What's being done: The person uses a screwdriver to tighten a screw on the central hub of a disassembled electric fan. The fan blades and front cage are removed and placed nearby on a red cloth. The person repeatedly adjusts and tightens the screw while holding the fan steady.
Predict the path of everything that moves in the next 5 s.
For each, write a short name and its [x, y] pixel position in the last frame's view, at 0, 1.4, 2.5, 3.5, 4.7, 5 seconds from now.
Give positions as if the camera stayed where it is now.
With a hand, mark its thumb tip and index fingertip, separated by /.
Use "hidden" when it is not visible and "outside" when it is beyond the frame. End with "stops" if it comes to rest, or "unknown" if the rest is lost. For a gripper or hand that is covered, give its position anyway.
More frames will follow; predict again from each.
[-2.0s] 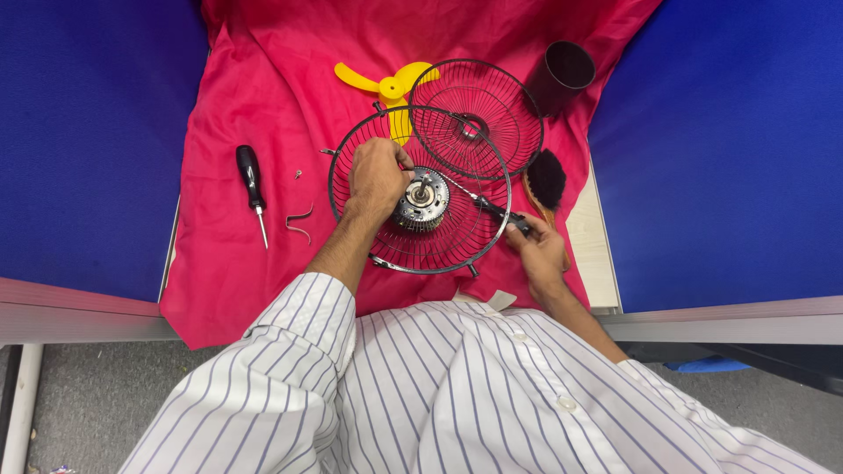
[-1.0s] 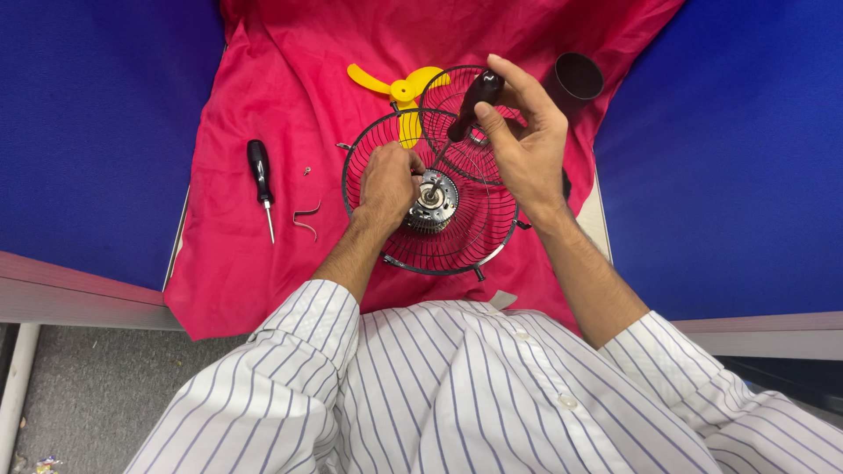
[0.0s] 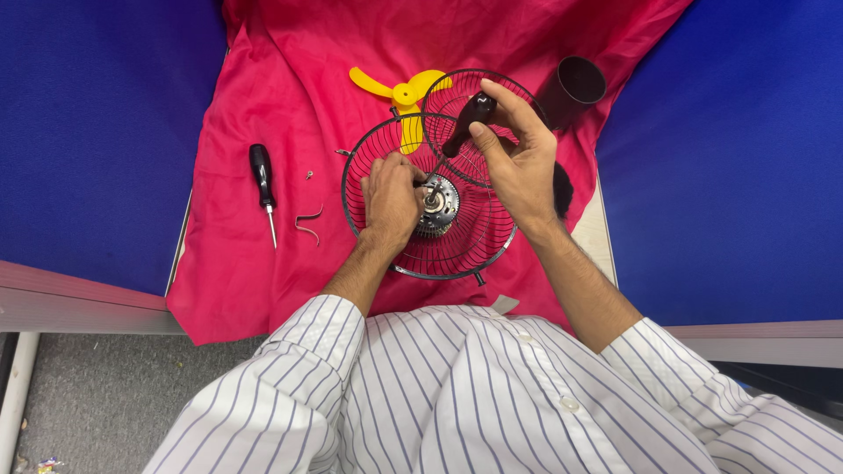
black-handled screwdriver: [460, 134] [455, 139] [449, 141] stops
right hand: [473, 127]/[485, 84] [478, 130]/[480, 91] [443, 123]/[453, 78] [436, 121]/[440, 85] [444, 117]/[453, 75] [440, 120]/[447, 89]

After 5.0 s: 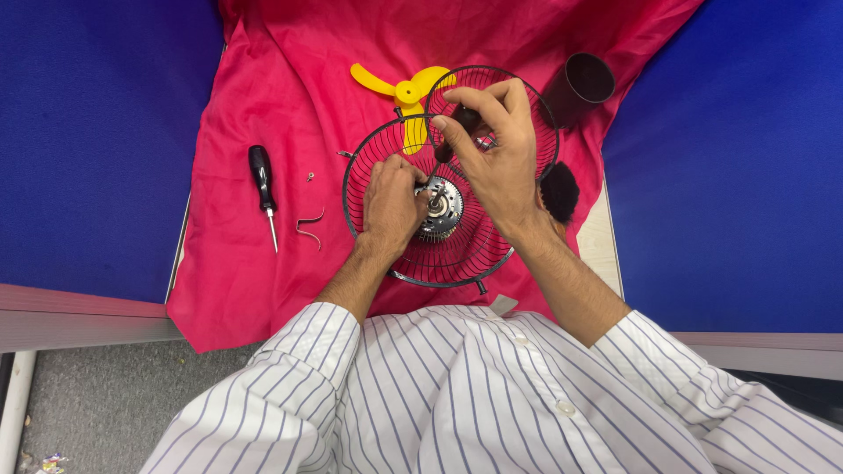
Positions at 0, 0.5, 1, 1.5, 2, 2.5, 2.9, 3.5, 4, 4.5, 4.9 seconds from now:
black-handled screwdriver: [447, 146] [453, 140] [450, 142] [453, 140] [456, 143] [458, 144] [453, 138] [444, 130] [440, 120] [456, 116] [463, 120]
fan body with motor hub and rear wire cage: [436, 205] [434, 204] [436, 205] [437, 204] [438, 206] [438, 205] [435, 201] [428, 193] stops
left hand: [426, 198]/[422, 181] [428, 198]/[421, 178] [428, 199]/[422, 180] [428, 199]/[423, 179] [429, 200]/[423, 181] [431, 200]/[426, 181] [429, 210]/[426, 177] [437, 227]/[416, 162] [431, 222]/[411, 157] [428, 220]/[412, 159] [436, 212]/[416, 162]
right hand: [440, 121]/[448, 88] [456, 116]/[468, 68] [451, 121]/[455, 80] [450, 119]/[468, 67] [456, 125]/[463, 72] [455, 127]/[471, 75] [455, 126]/[474, 67] [442, 118]/[460, 66] [439, 109]/[456, 58] [451, 99]/[475, 49] [465, 104]/[487, 59]

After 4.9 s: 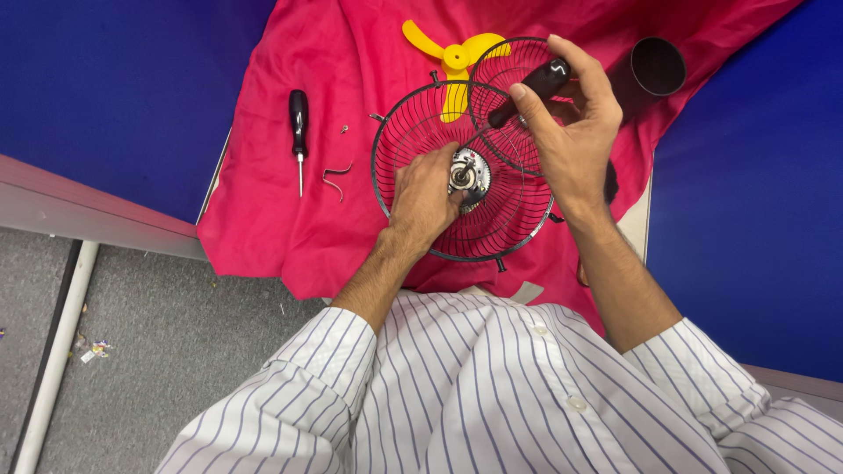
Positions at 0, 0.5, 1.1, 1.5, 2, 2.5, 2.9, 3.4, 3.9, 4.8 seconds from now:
black-handled screwdriver: [510, 108] [550, 109] [556, 105] [585, 195] [506, 201] [504, 204] [519, 201] [566, 235] stops
left hand: [464, 197]/[452, 142] [458, 170]/[472, 140] [464, 149]/[469, 130] [474, 202]/[464, 180] [467, 201]/[458, 184] [460, 189]/[459, 187] [453, 180]/[443, 166] [394, 187]/[378, 163] stops
right hand: [515, 90]/[549, 42] [568, 90]/[615, 53] [591, 80]/[644, 39] [552, 124]/[564, 107] [470, 215]/[474, 204] [473, 211]/[474, 200] [486, 208]/[493, 204] [527, 188]/[533, 190] stops

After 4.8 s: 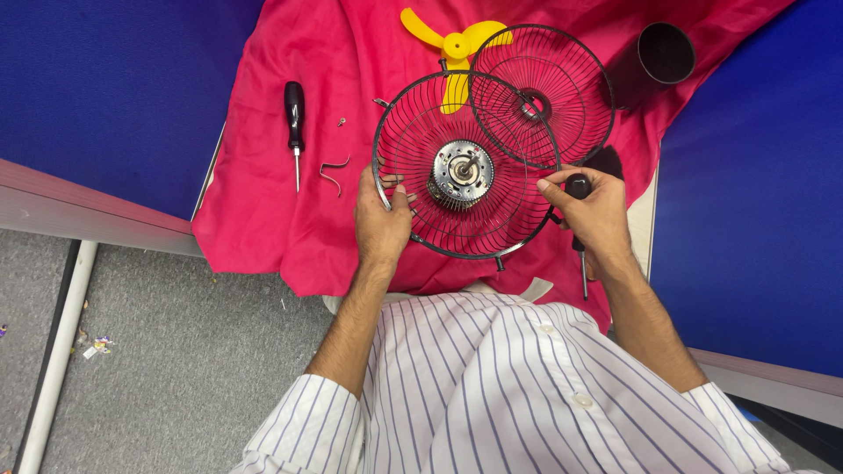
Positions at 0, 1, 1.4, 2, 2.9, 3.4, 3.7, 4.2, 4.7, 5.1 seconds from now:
black-handled screwdriver: [578, 236] [578, 237] [578, 237] [579, 237] [579, 237] [580, 238] [580, 239] [489, 184] stops
right hand: [539, 184]/[544, 184] [540, 184]/[544, 186] [541, 184]/[544, 186] [542, 184]/[547, 186] [541, 185]/[546, 186] [542, 186]/[547, 187] [542, 184]/[546, 187] [471, 203]/[474, 195] [473, 206]/[475, 193] [477, 200]/[483, 189]

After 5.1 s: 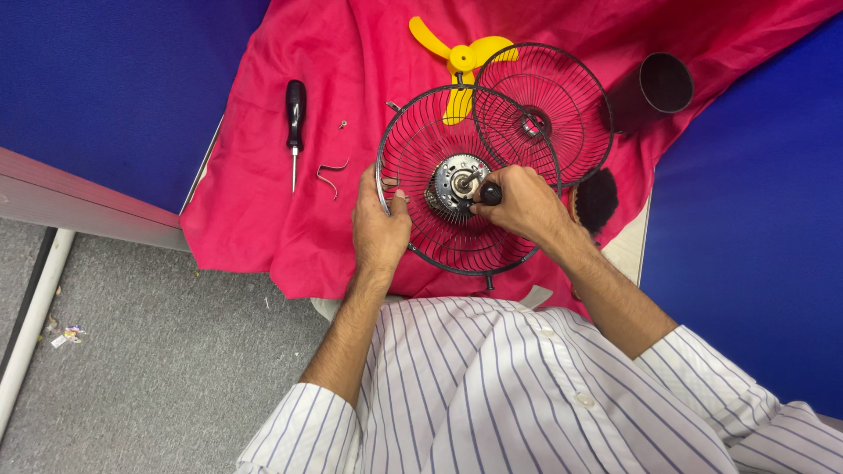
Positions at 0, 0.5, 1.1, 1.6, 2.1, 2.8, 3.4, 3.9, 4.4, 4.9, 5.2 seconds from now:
black-handled screwdriver: [494, 194] [491, 196] [493, 192] [490, 188] [492, 184] [491, 180] [487, 179] [487, 180] [493, 180] [577, 176] [547, 171]
left hand: [400, 195]/[381, 164] [401, 193]/[384, 163] [398, 190]/[389, 162] [395, 197]/[385, 169] [398, 198]/[384, 168] [448, 194]/[452, 166] [465, 209]/[462, 200] [462, 214]/[470, 200] [462, 211]/[470, 201] [460, 209]/[464, 203] [458, 209]/[463, 206]
right hand: [477, 213]/[483, 202] [469, 212]/[473, 202] [469, 212]/[472, 202] [469, 209]/[478, 200] [472, 203]/[480, 197] [472, 205]/[479, 188] [472, 206]/[482, 190] [469, 211]/[484, 192] [474, 211]/[486, 195] [576, 101]/[562, 138] [632, 92]/[580, 155]

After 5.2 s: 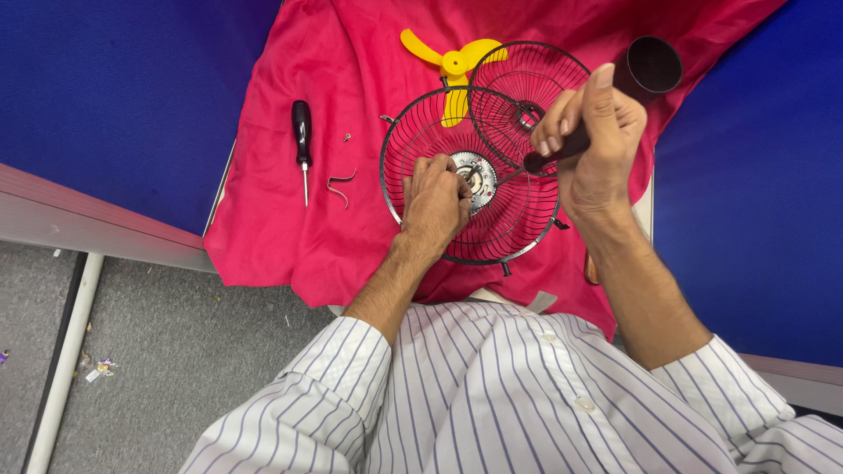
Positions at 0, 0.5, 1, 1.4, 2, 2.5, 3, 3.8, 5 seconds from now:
black-handled screwdriver: [544, 158] [519, 166] [518, 163] [511, 167] [511, 151] [509, 161] [513, 157] [513, 157] [520, 161]
right hand: [616, 73]/[574, 139] [573, 91]/[544, 145] [574, 87]/[544, 141] [565, 103]/[528, 142] [523, 142]/[551, 92] [495, 153]/[521, 102] [516, 156]/[542, 100] [512, 151]/[528, 86] [502, 168]/[512, 103]

